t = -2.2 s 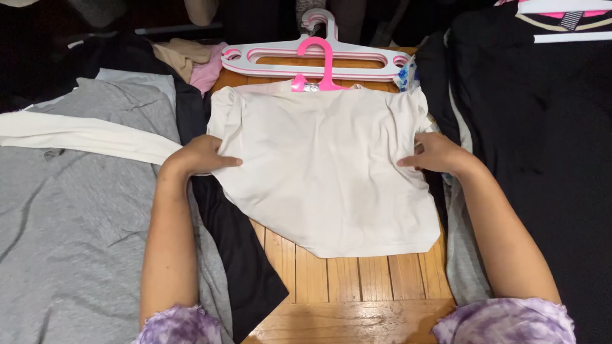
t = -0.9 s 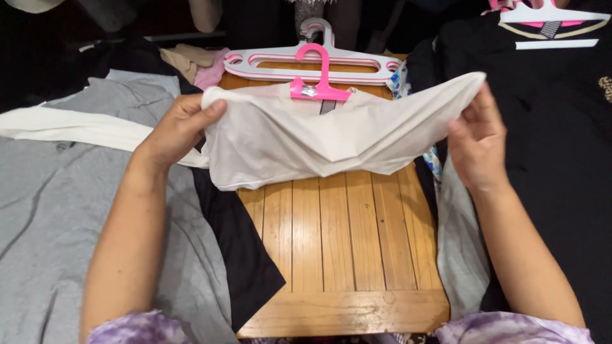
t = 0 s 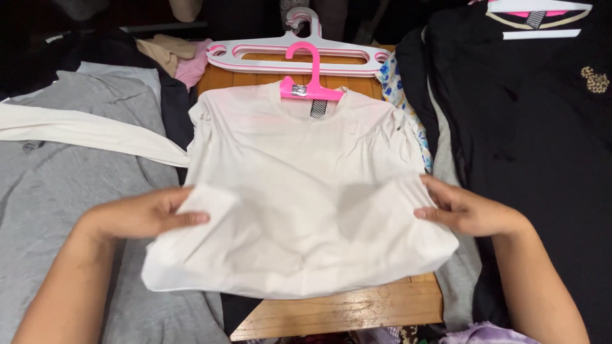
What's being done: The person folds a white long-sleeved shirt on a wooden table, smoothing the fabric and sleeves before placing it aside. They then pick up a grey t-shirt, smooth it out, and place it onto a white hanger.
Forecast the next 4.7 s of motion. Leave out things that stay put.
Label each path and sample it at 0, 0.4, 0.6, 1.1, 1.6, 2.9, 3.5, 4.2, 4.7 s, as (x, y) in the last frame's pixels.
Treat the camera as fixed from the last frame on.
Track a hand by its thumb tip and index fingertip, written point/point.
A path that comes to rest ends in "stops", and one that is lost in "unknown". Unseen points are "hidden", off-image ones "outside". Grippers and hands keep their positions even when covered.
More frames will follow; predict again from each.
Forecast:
white long-sleeved shirt on a pink hanger: (304, 191) (303, 146) (310, 147) (299, 150) (304, 149) (304, 151) (296, 150) (294, 152) (292, 153)
left hand: (206, 221)/(222, 218) (217, 135)/(206, 108) (220, 135)/(216, 98) (385, 130)/(377, 112) (383, 136)/(381, 118) (476, 142)/(469, 145) (486, 113)/(489, 109) (548, 141)/(534, 143) (498, 123)/(502, 125)
right hand: (418, 214)/(397, 189) (390, 138)/(392, 104) (407, 129)/(403, 112) (389, 142)/(397, 130) (434, 112)/(437, 101) (542, 123)/(542, 109) (586, 182)/(593, 163) outside (551, 145)/(555, 135)

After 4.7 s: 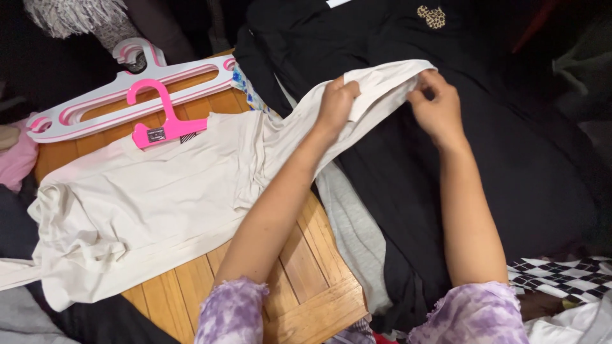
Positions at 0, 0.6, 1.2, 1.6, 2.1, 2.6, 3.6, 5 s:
white long-sleeved shirt on a pink hanger: (167, 203) (147, 208) (168, 196) (175, 199) (180, 193) (201, 195) (199, 201) (181, 197)
left hand: (358, 91)/(363, 91) (260, 112)/(266, 102) (243, 147)/(246, 138) (158, 156)/(159, 147) (84, 189)/(55, 174) (111, 182)/(85, 178) (84, 173)/(90, 174) (25, 176)/(35, 177)
right hand: (413, 93)/(412, 83) (407, 104)/(405, 96) (344, 102)/(349, 92) (205, 183)/(190, 165) (240, 184)/(268, 173) (261, 160)/(282, 148) (210, 126)/(208, 119) (232, 125)/(227, 111)

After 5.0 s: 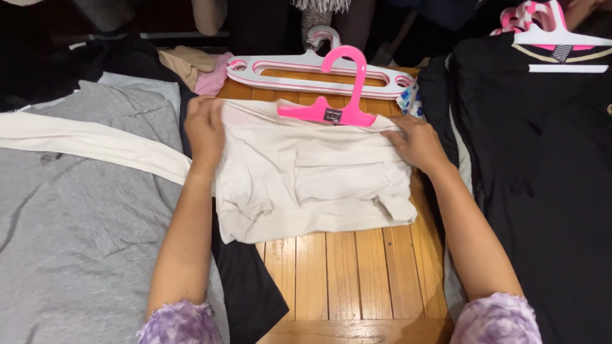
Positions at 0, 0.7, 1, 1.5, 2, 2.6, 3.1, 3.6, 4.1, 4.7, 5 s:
white long-sleeved shirt on a pink hanger: (314, 172) (314, 166) (317, 168) (326, 188) (317, 172) (339, 155) (508, 140) (490, 148) (525, 110) (523, 113) (540, 113)
left hand: (217, 100)/(220, 103) (300, 163)/(296, 138) (295, 170)/(295, 167) (289, 141)/(283, 119) (266, 128)/(258, 121) (287, 116)/(280, 101) (462, 80)/(458, 60) (484, 88)/(488, 71) (517, 48)/(522, 29) (505, 178)/(515, 141) (507, 148)/(523, 138)
right hand: (386, 132)/(386, 118) (386, 138)/(388, 118) (371, 207)/(360, 190) (403, 168)/(407, 165) (386, 174)/(411, 171) (419, 153)/(423, 136) outside (554, 168)/(574, 157) outside (547, 142)/(549, 135) (551, 162)/(578, 148)

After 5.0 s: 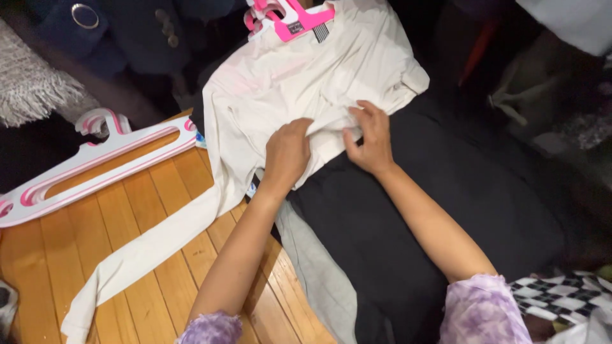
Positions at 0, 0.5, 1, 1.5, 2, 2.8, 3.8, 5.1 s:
white long-sleeved shirt on a pink hanger: (306, 96) (322, 119) (328, 134) (349, 148) (375, 161) (384, 170) (385, 176) (376, 170)
left hand: (304, 138)/(312, 122) (382, 212)/(388, 200) (367, 238)/(375, 221) (412, 285)/(417, 267) (460, 331)/(468, 294) (403, 311)/(415, 306) (376, 171)/(369, 146) (366, 97)/(377, 105)
right hand: (344, 129)/(350, 109) (441, 119)/(446, 131) (481, 152)/(468, 136) (491, 171)/(514, 166) (550, 221)/(570, 204) (527, 182)/(544, 180) (423, 132)/(433, 118) (377, 99)/(369, 94)

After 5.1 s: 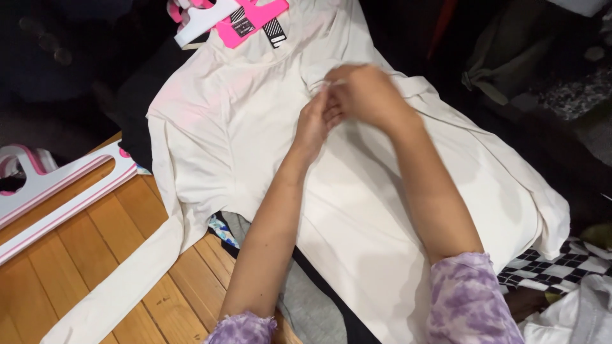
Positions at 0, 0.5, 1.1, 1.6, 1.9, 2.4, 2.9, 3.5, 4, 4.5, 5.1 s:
white long-sleeved shirt on a pink hanger: (349, 167) (358, 161) (351, 155) (353, 162) (350, 161) (346, 167) (351, 161) (349, 152) (341, 132) (347, 141) (333, 172)
left hand: (325, 85)/(339, 92) (334, 97)/(337, 85) (310, 127)/(309, 115) (244, 156)/(247, 151) (218, 182)/(220, 185) (176, 213)/(179, 193) (270, 103)/(262, 86) (188, 87)/(174, 83) (151, 68)/(146, 72) (155, 219)/(140, 197) outside/(89, 334)
right hand: (338, 88)/(328, 82) (420, 46)/(422, 46) (350, 98)/(349, 74) (403, 65)/(395, 61) (376, 72)/(360, 76) (298, 118)/(292, 104) (294, 136)/(281, 98) (284, 72)/(290, 56) (233, 77)/(242, 42) (231, 81)/(241, 50) (162, 256)/(142, 248)

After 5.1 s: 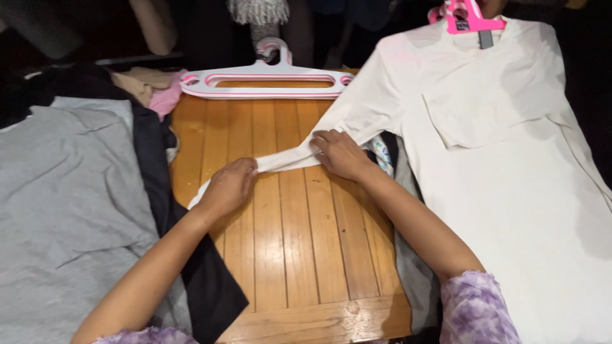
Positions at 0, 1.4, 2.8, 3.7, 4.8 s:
white long-sleeved shirt on a pink hanger: (492, 172) (483, 176) (467, 183) (465, 184) (473, 182)
left hand: (255, 174)/(255, 169) (221, 152)/(227, 128) (414, 83)/(404, 87) (458, 111)/(458, 114) (458, 131)/(463, 110)
right hand: (318, 157)/(311, 143) (216, 191)/(221, 166) (588, 137)/(582, 143) outside/(605, 161) (489, 133)/(495, 120)

